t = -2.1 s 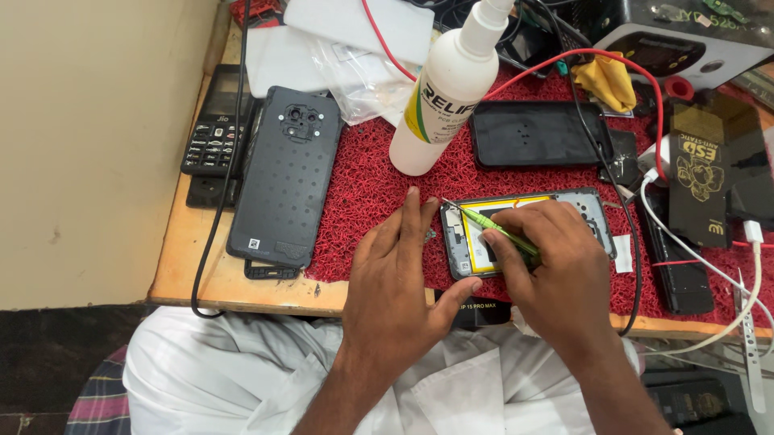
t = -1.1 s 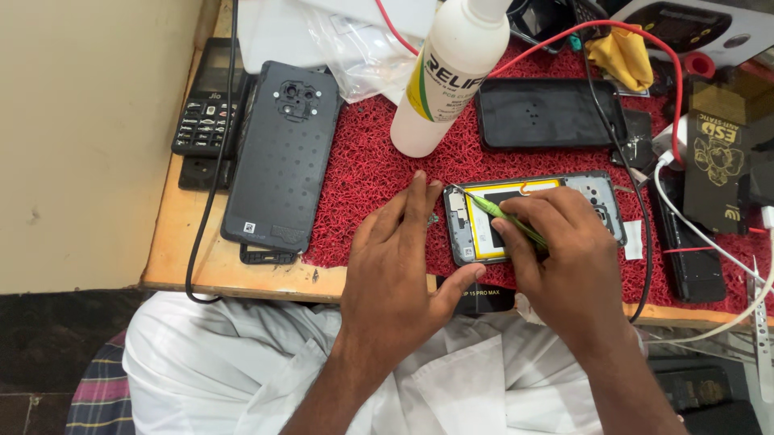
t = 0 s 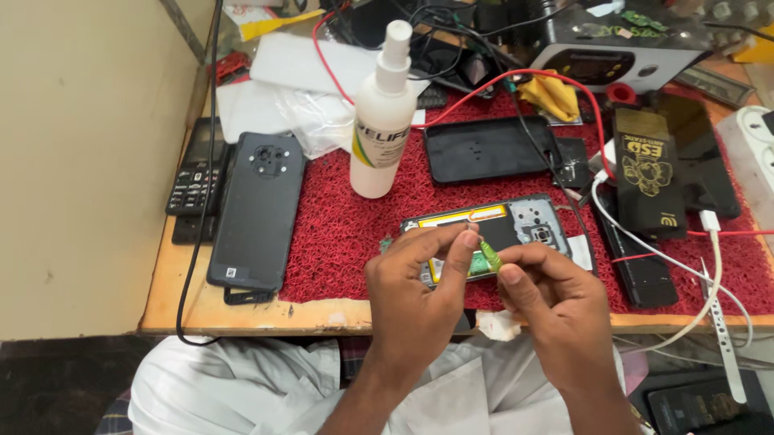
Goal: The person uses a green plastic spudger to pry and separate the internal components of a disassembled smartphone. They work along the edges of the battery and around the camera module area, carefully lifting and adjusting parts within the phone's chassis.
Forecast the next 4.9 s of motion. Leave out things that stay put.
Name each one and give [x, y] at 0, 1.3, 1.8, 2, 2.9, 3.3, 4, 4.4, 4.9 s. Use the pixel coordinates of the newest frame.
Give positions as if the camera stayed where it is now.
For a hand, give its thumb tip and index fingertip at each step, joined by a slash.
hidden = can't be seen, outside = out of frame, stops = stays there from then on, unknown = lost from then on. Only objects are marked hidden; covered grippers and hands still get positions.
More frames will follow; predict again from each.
green-handled spudger: [491, 256] [614, 275] [529, 220] [522, 218] [542, 200] [530, 242] [516, 248] [533, 242] [532, 246]
opened smartphone with exposed battery: [486, 240] [475, 238] [427, 257] [431, 262] [433, 257] [431, 256] stops
left hand: [473, 238]/[470, 224] [479, 288]/[472, 185] [451, 312]/[442, 221] [480, 314]/[457, 227] [478, 312]/[447, 217] [479, 310]/[447, 215] [475, 309]/[443, 214] stops
right hand: [508, 271]/[497, 263] [601, 276]/[601, 256] [530, 232]/[529, 220] [508, 224]/[520, 217] [525, 204]/[528, 189] [540, 257]/[531, 234] [528, 263]/[519, 244] [536, 253]/[533, 237] [544, 258]/[538, 243]

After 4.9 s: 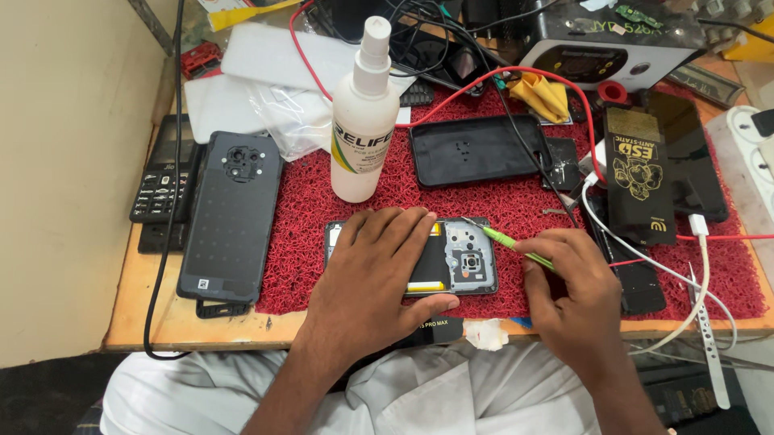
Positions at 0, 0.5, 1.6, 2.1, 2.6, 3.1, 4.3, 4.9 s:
green-handled spudger: [518, 247] [514, 246] [540, 253] [538, 275] [527, 279] [534, 281] [528, 288] [537, 293]
right hand: [530, 259]/[524, 244] [526, 260]/[519, 244] [546, 263]/[545, 249] [542, 286]/[545, 262] [536, 294]/[538, 275] [537, 291]/[539, 274] [533, 297]/[535, 279] [547, 309]/[550, 288]

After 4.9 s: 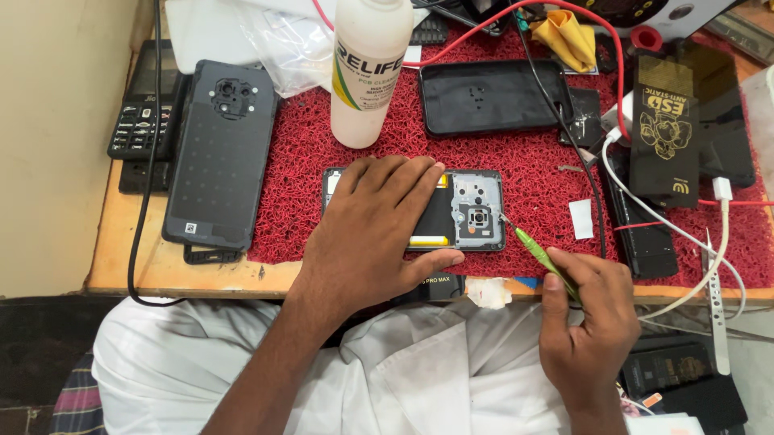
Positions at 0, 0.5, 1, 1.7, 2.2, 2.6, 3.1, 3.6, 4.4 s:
green-handled spudger: [541, 255] [503, 268] [504, 267] [501, 268] [514, 268] [517, 244] [536, 164] [538, 166] [534, 172]
left hand: [459, 263]/[429, 165] [459, 263]/[429, 165] [459, 263]/[429, 164] [459, 262]/[429, 164] [458, 264]/[430, 163] [494, 214]/[485, 198] [478, 98]/[467, 128] [442, 75]/[436, 77] [480, 124]/[484, 113]
right hand: [550, 272]/[555, 251] [514, 284]/[516, 262] [516, 283]/[516, 261] [512, 283]/[514, 263] [526, 281]/[529, 260] [527, 260]/[529, 238] [546, 177]/[535, 164] [543, 182]/[538, 166] [536, 185]/[539, 169]

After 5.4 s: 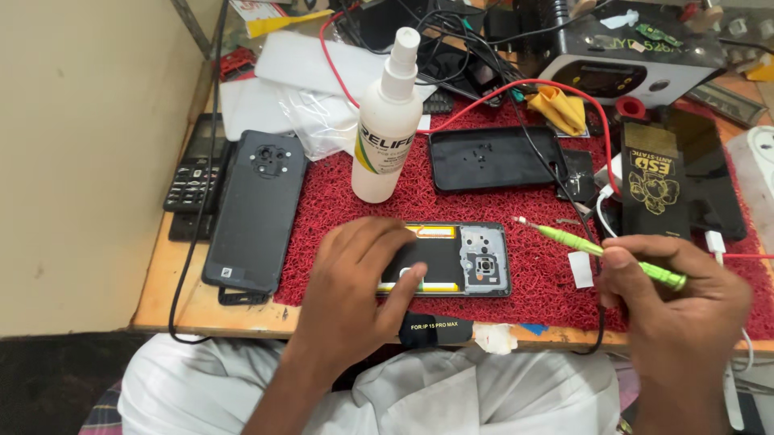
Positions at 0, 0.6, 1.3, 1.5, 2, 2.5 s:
green-handled spudger: [597, 249] [570, 321] [435, 324] [475, 322] [564, 348] [556, 354]
left hand: [420, 273]/[408, 236] [432, 308]/[398, 212] [383, 315]/[349, 208] [378, 317]/[349, 215] [370, 322]/[343, 218] [367, 322]/[341, 220]
right hand: [611, 251]/[612, 251] [577, 338]/[592, 315] [454, 343]/[450, 326] [490, 347]/[495, 326] [561, 368]/[577, 350] [568, 372]/[578, 354]

